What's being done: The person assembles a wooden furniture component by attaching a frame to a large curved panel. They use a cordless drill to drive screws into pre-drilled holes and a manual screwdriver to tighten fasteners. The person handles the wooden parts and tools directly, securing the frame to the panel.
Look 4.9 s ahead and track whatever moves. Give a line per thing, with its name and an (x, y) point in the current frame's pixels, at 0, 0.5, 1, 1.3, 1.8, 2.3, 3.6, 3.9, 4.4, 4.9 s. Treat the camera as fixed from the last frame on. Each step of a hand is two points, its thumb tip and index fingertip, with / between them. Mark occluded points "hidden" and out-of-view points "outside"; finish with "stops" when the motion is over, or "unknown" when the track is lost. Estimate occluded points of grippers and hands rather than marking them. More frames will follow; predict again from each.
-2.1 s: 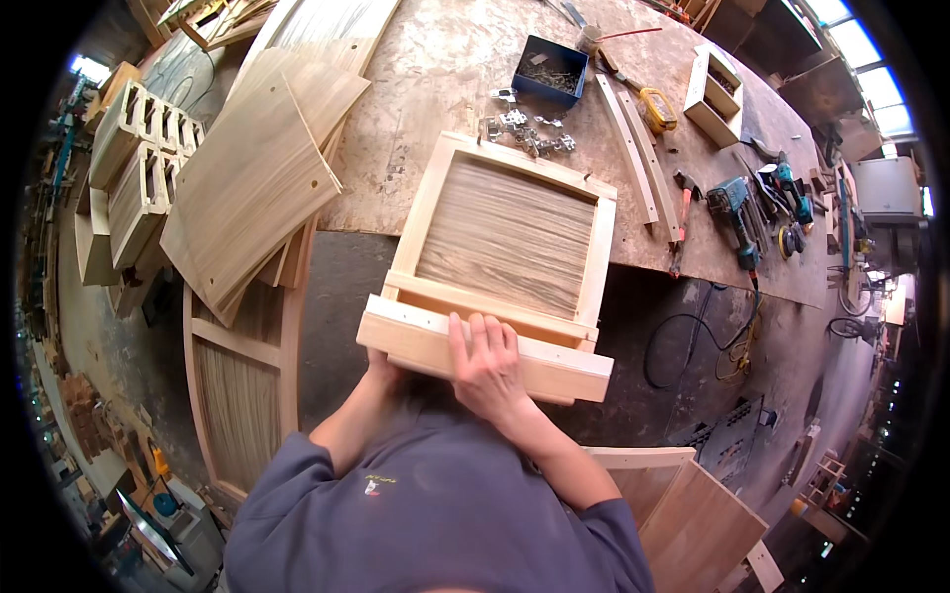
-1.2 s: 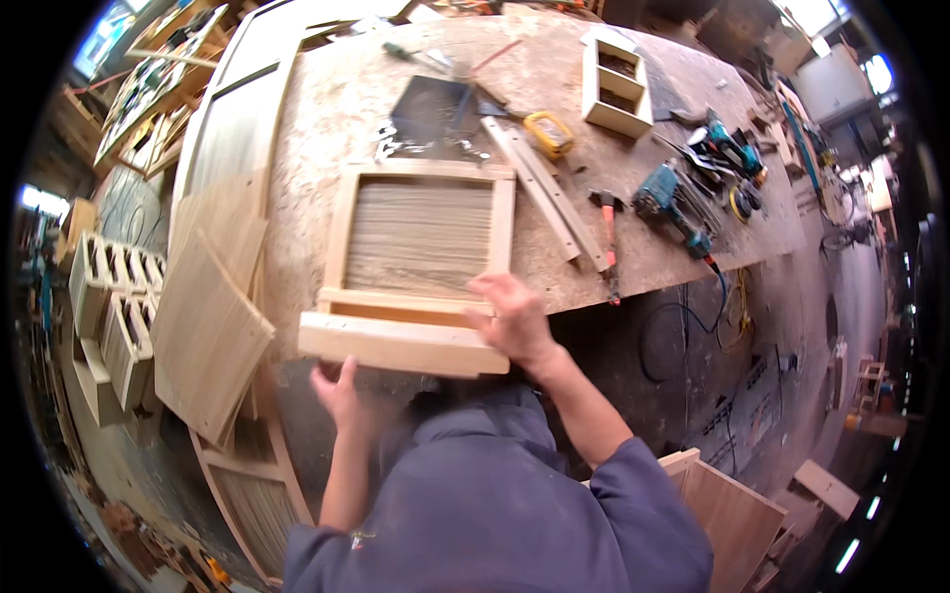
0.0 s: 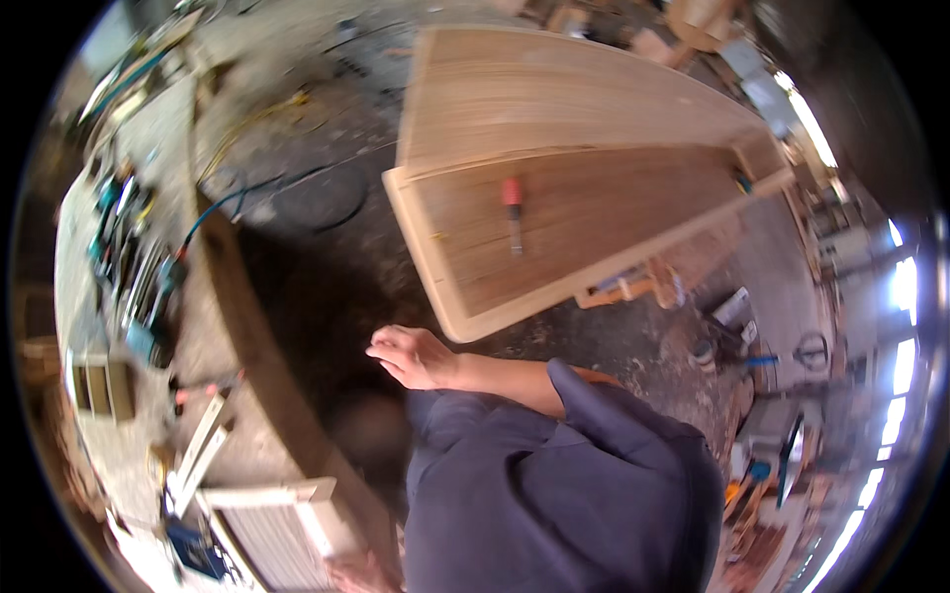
left hand: (368, 557)/(325, 559) (434, 443)/(417, 435) (644, 283)/(644, 268) (682, 280)/(681, 269) (703, 271)/(701, 263) (729, 254)/(727, 249) (739, 168)/(736, 167) (745, 172)/(743, 176) (741, 181)/(739, 187) (743, 175)/(743, 178)
right hand: (383, 361)/(373, 352) (543, 340)/(539, 331) (692, 316)/(694, 309) (707, 319)/(709, 313) (726, 306)/(726, 301) (754, 287)/(751, 284) (774, 223)/(773, 221) (779, 198)/(777, 195) (797, 156)/(790, 152) (794, 159)/(787, 151)

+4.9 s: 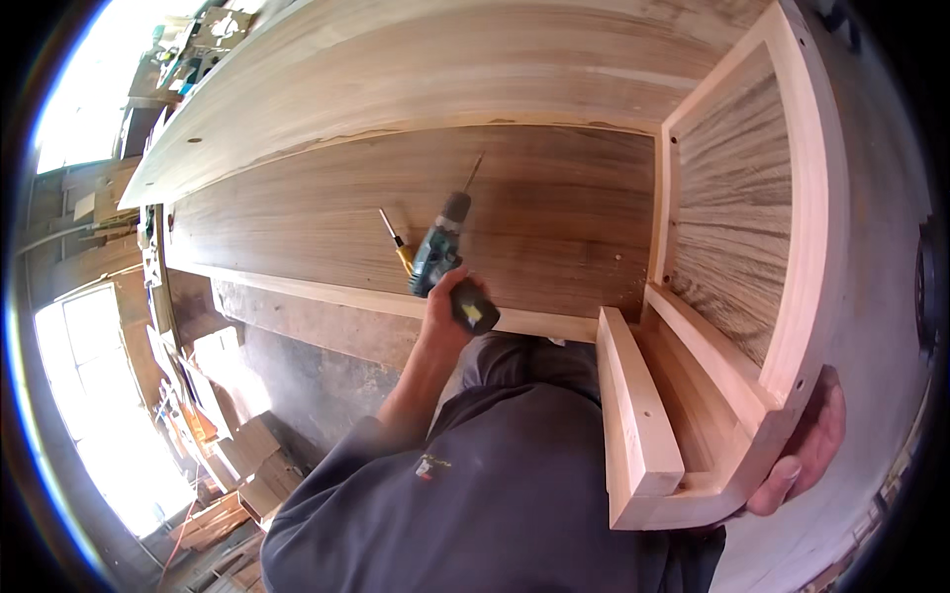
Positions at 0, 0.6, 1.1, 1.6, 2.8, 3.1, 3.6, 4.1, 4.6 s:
teal cordless drill: (444, 259) (607, 218) (649, 224) (680, 271) (695, 282) (697, 282) (698, 280) (704, 277) (688, 269)
left hand: (456, 273)/(459, 278) (560, 252)/(562, 223) (599, 244)/(605, 216) (622, 258)/(644, 245) (644, 267)/(654, 258) (644, 269)/(652, 256) (651, 269)/(657, 252) (648, 259)/(666, 254) (638, 278)/(668, 254)
right hand: (792, 470)/(845, 372) (765, 481)/(816, 388) (765, 485)/(813, 397) (768, 477)/(811, 395) (736, 437)/(828, 336) (738, 436)/(833, 332) (742, 437)/(833, 332) (747, 435)/(832, 334) (711, 452)/(809, 355)

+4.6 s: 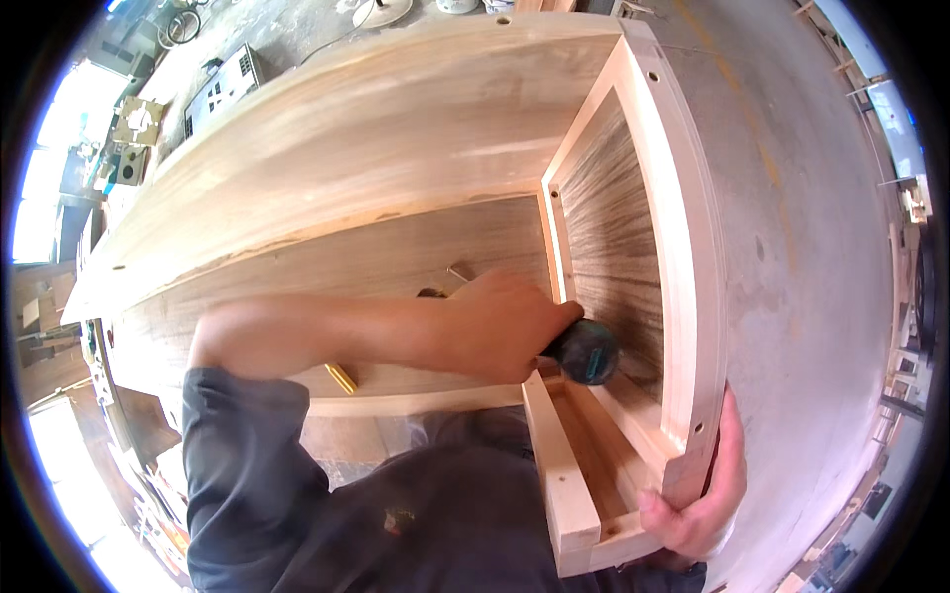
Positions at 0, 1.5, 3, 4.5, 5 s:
teal cordless drill: (579, 350) (348, 330) (394, 319) stops
yellow-handled screwdriver: (340, 377) (340, 377) (662, 270) (552, 153) (491, 100)
left hand: (539, 358)/(566, 327) (384, 332)/(379, 343) (749, 335)/(765, 318) (640, 103)/(619, 87) (645, 90)/(626, 62)
right hand: (642, 498)/(726, 386) (741, 329)/(773, 266) (755, 289)/(745, 273) (564, 26)/(540, 29) (521, 19)/(513, 20)

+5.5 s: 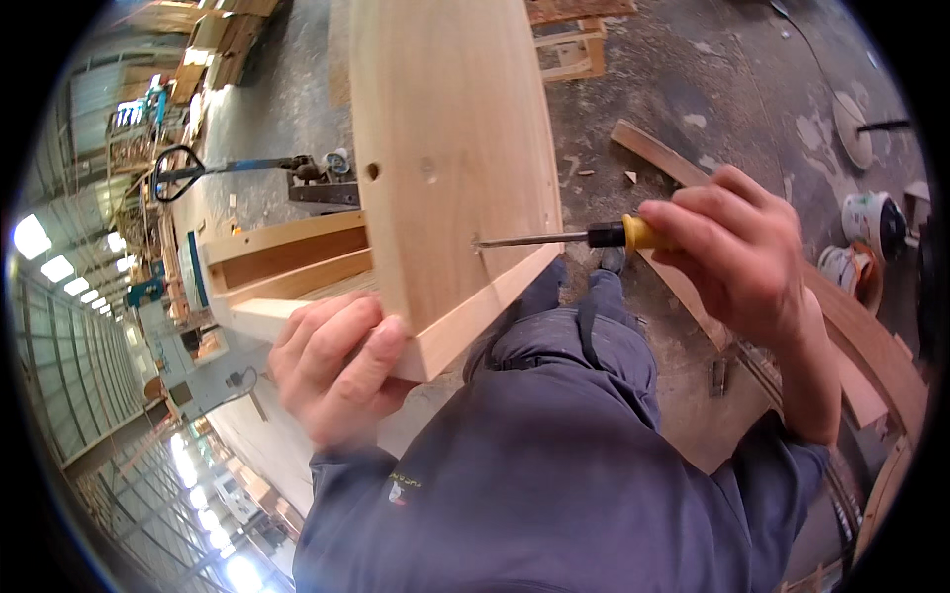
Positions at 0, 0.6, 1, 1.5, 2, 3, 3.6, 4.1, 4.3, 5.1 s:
wooden framed end panel with rail: (319, 289) (319, 289) (319, 289) (319, 289) (319, 289) (319, 289) (319, 289) (362, 287) (357, 295) (404, 360)
yellow-handled screwdriver: (616, 234) (596, 245) (597, 223) (583, 218) (587, 217) (621, 241) (579, 198) (411, 196) (438, 190) (424, 166)
left hand: (419, 344)/(391, 311) (385, 321)/(353, 297) (390, 326)/(358, 299) (348, 336)/(335, 296) (321, 336)/(319, 313) (339, 342)/(335, 309) (336, 334)/(331, 310) (324, 337)/(349, 305) (318, 345)/(347, 315) (329, 461)/(321, 418)
right hand: (669, 228)/(653, 198) (625, 253)/(619, 241) (624, 217)/(620, 230) (622, 236)/(609, 211) (617, 235)/(626, 226) (623, 282)/(625, 238) (628, 244)/(629, 217) (372, 251)/(384, 235) (360, 254)/(403, 235) (373, 219)/(382, 209)

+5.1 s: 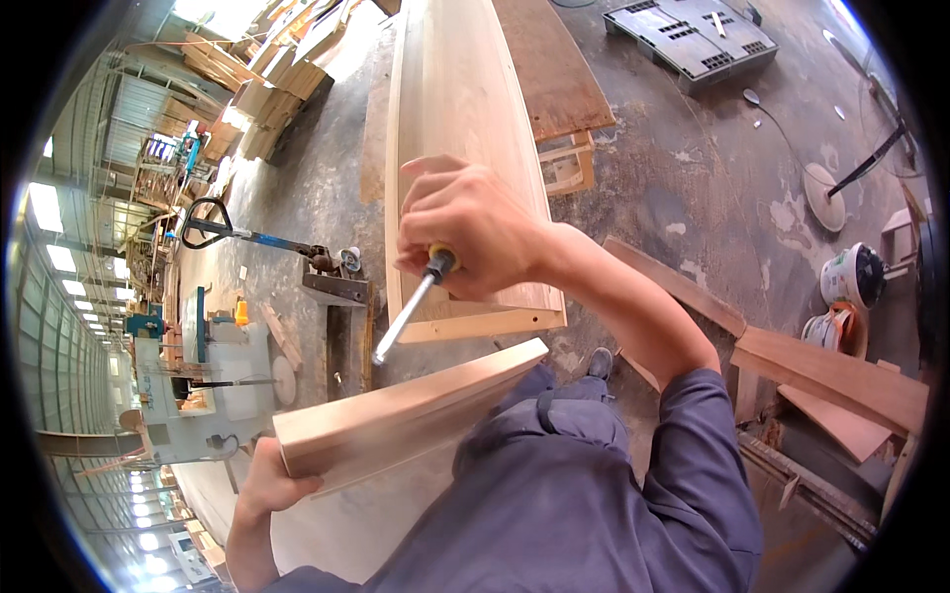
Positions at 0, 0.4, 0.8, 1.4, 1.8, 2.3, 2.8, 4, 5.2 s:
wooden framed end panel with rail: (404, 415) (395, 430) (335, 417) (253, 328) (235, 229) (256, 139) (268, 93) (278, 18) (338, 8)
yellow-handled screwdriver: (436, 268) (466, 276) (519, 228) (602, 181) (596, 160) (583, 65) hidden hidden outside
left hand: (320, 486)/(323, 445) (333, 488)/(333, 467) (309, 466)/(306, 437) (248, 364)/(245, 347) (228, 257)/(229, 245) (258, 154)/(258, 146) (271, 102)/(273, 96) (271, 26)/(273, 21) (340, 36)/(340, 28)
right hand: (415, 267)/(423, 259) (420, 270)/(452, 263) (508, 220)/(494, 202) (598, 187)/(618, 155) (580, 157)/(621, 144) (573, 64)/(598, 49) (574, 16)/(603, 7) outside outside

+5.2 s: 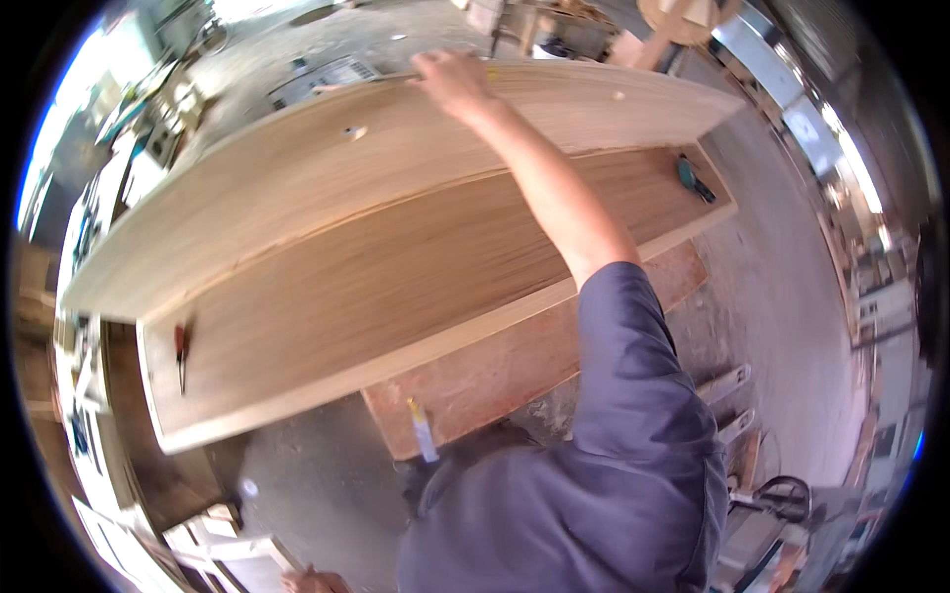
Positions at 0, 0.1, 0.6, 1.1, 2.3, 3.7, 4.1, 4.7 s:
teal cordless drill: (692, 178) (692, 178) (692, 178) (692, 178) (692, 178) (694, 281) (682, 260) (702, 256)
yellow-handled screwdriver: (419, 79) (429, 76) (456, 62) (617, 199) (648, 273) stops
left hand: (315, 567)/(288, 570) (300, 562)/(274, 564) (260, 234)/(244, 199) (394, 85)/(380, 66) (478, 61)/(459, 35) unknown
right hand: (408, 83)/(422, 65) (422, 80)/(439, 60) (445, 67)/(457, 62) (614, 207)/(614, 201) (708, 193)/(707, 189) (690, 304)/(700, 286) (661, 296)/(658, 283) (643, 131)/(649, 106)

